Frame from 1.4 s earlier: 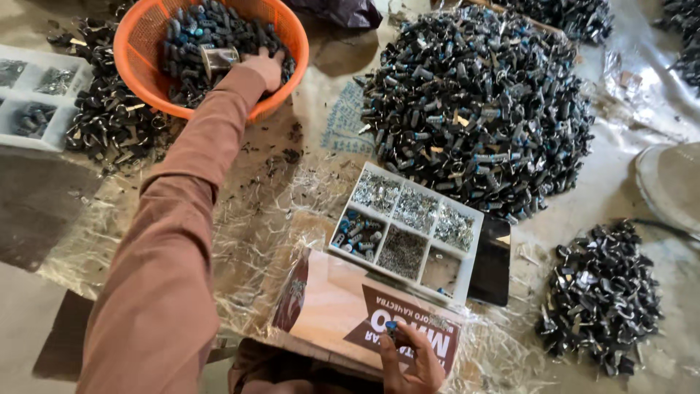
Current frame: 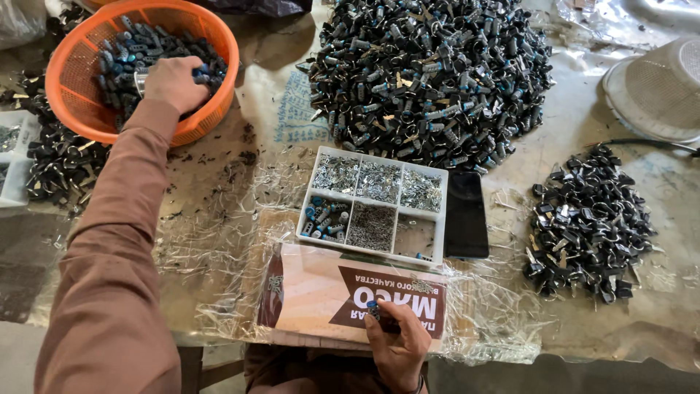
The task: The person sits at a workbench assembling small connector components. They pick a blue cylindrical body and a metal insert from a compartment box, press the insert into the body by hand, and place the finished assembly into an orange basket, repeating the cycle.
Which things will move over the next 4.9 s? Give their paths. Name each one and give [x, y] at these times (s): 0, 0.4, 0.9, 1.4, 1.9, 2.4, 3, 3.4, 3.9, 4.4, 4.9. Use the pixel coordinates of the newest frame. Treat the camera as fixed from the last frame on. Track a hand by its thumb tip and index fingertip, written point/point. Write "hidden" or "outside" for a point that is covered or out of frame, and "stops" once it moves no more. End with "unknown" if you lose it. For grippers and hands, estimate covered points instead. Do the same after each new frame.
handful of blue and grey cylinders: [202, 74] [185, 48] [340, 223] [336, 224] hidden hidden [328, 222] stops
left hand: [228, 76]/[221, 42] [213, 43]/[214, 33] [330, 231]/[344, 212] [339, 223]/[341, 206] [364, 228]/[364, 221] [357, 226]/[356, 216] [393, 201]/[403, 178] [393, 183]/[401, 177] [392, 178]/[402, 175] [392, 183]/[405, 170] [393, 176]/[407, 162]

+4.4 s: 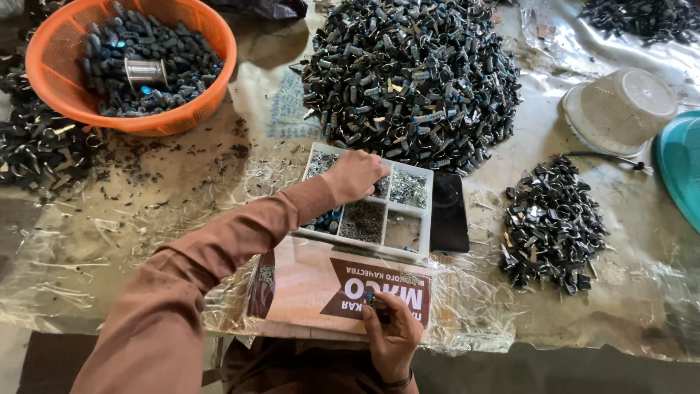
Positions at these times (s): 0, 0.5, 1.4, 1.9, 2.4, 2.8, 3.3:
blue-tipped lock cylinder with black key: [371, 300] [372, 301] [404, 323] [394, 328] [422, 333] [415, 332] [415, 328]
pinch of small metal inserts: [380, 184] [373, 166] [369, 274] [362, 285] [377, 291] [367, 285] [346, 279]
left hand: [381, 181]/[393, 170] [383, 173]/[396, 161] [360, 279]/[357, 282] [341, 284]/[353, 276] [369, 311]/[382, 304] [355, 300]/[366, 285] [339, 282]/[354, 271]
right hand: [366, 307]/[378, 291] [368, 307]/[379, 292] [402, 331]/[415, 316] [393, 337]/[405, 321] [422, 339]/[432, 327] [414, 340]/[425, 326] [417, 335]/[427, 324]

